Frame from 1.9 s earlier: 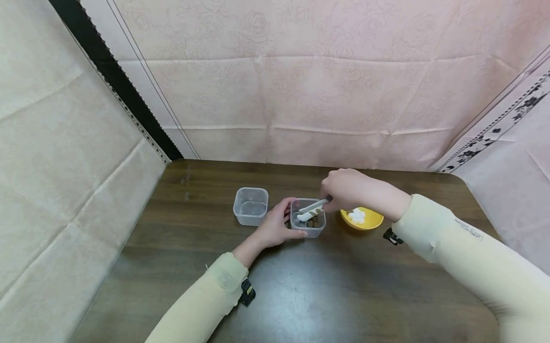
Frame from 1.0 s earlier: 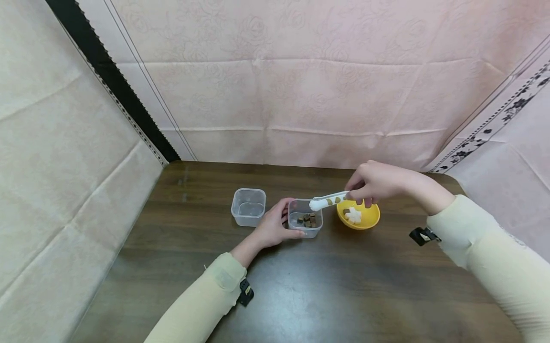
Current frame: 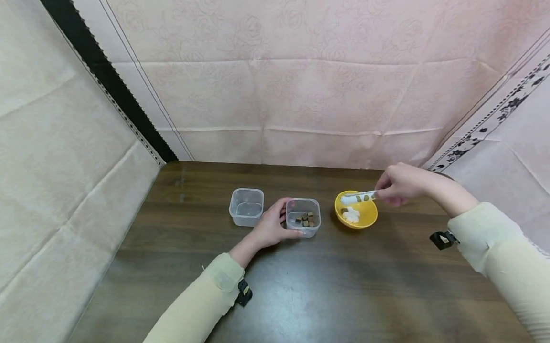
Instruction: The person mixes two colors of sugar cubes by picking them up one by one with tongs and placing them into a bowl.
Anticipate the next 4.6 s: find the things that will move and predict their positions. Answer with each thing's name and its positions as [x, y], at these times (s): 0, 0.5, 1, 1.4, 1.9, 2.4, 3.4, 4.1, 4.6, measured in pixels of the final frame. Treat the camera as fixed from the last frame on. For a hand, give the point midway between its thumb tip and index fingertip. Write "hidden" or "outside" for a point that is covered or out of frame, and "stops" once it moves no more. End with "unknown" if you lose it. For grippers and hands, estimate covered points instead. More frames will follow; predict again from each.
white patterned tongs: [358, 197] [358, 205] [358, 201] [345, 198] [317, 207] [308, 208] [300, 212] stops
right hand: [374, 199] [371, 206] [373, 202] [362, 199] [333, 208] [322, 207] [314, 209] stops

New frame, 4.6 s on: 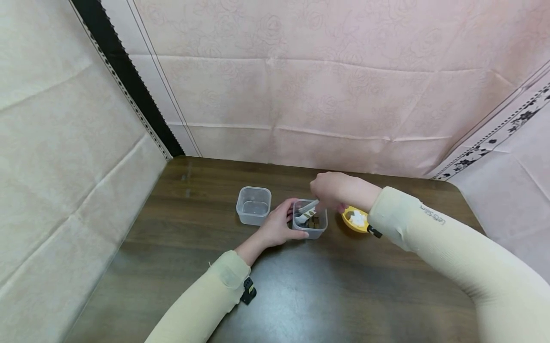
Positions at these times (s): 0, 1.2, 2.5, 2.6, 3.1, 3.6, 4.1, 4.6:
white patterned tongs: [307, 212] [310, 215] [318, 207] [319, 206] [335, 201] [353, 201] [367, 199] [373, 200]
brown sugar cube: hidden hidden [305, 211] [306, 208] [319, 204] [337, 201] [352, 198] [358, 199]
right hand: [320, 211] [322, 210] [334, 209] [337, 208] [353, 205] [372, 204] [385, 204] [389, 204]

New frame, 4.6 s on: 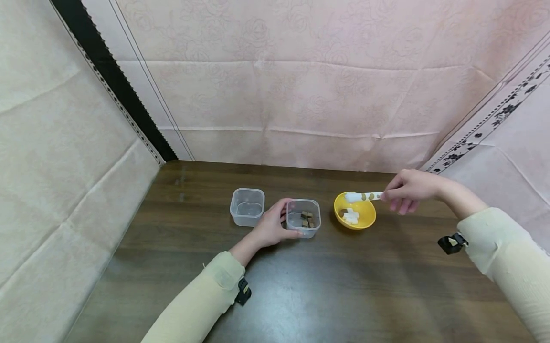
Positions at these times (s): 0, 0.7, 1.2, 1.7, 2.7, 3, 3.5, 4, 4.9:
white patterned tongs: [364, 197] [369, 199] [360, 201] [361, 197] [320, 206] [317, 209] [312, 214] [310, 216] [307, 217]
brown sugar cube: [349, 196] [354, 200] [346, 205] [345, 207] hidden hidden hidden hidden hidden
right hand: [380, 200] [383, 203] [374, 204] [377, 203] [337, 209] [332, 212] [326, 214] [323, 213] [321, 210]

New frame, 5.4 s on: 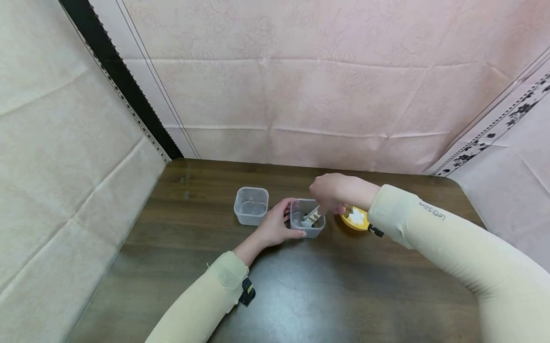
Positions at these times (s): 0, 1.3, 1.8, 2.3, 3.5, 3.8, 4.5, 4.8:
white patterned tongs: [312, 217] [325, 203] [340, 197] [362, 197] [365, 209] [370, 200] [339, 201] [329, 202]
brown sugar cube: hidden [312, 206] [324, 199] [345, 197] [350, 209] hidden hidden hidden
right hand: [326, 211] [347, 204] [363, 201] [386, 201] [384, 214] [390, 206] [360, 205] [347, 206]

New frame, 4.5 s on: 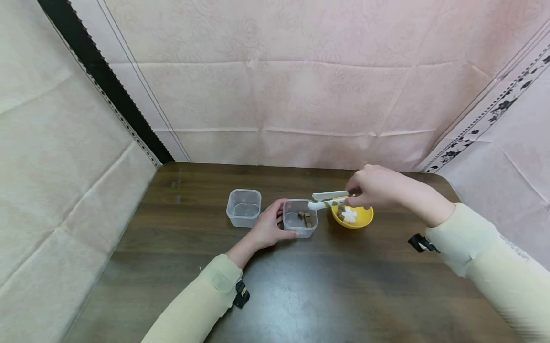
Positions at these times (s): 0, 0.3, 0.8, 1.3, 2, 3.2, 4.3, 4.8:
white patterned tongs: [329, 200] [319, 202] [312, 204] [307, 208] [303, 211] [302, 214] [301, 215] [306, 208]
right hand: [350, 203] [337, 205] [329, 203] [322, 205] [312, 206] [315, 211] [313, 212] [324, 208]

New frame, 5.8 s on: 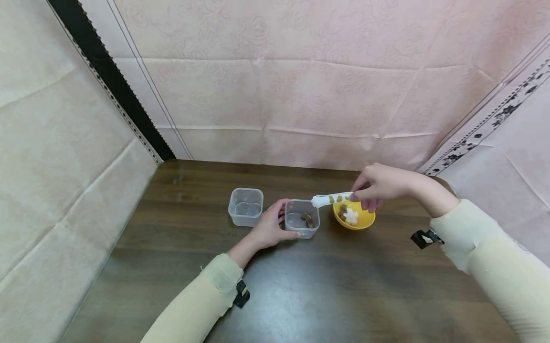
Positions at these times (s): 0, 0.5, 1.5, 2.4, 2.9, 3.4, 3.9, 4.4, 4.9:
white patterned tongs: [333, 199] [353, 197] [359, 208] [360, 207] [351, 198] [333, 199] [321, 203] [314, 207] [310, 210]
brown sugar cube: [316, 200] [336, 197] [345, 208] hidden hidden hidden hidden hidden hidden
right hand: [351, 203] [371, 202] [373, 213] [376, 212] [372, 205] [353, 205] [339, 205] [330, 209] [323, 208]

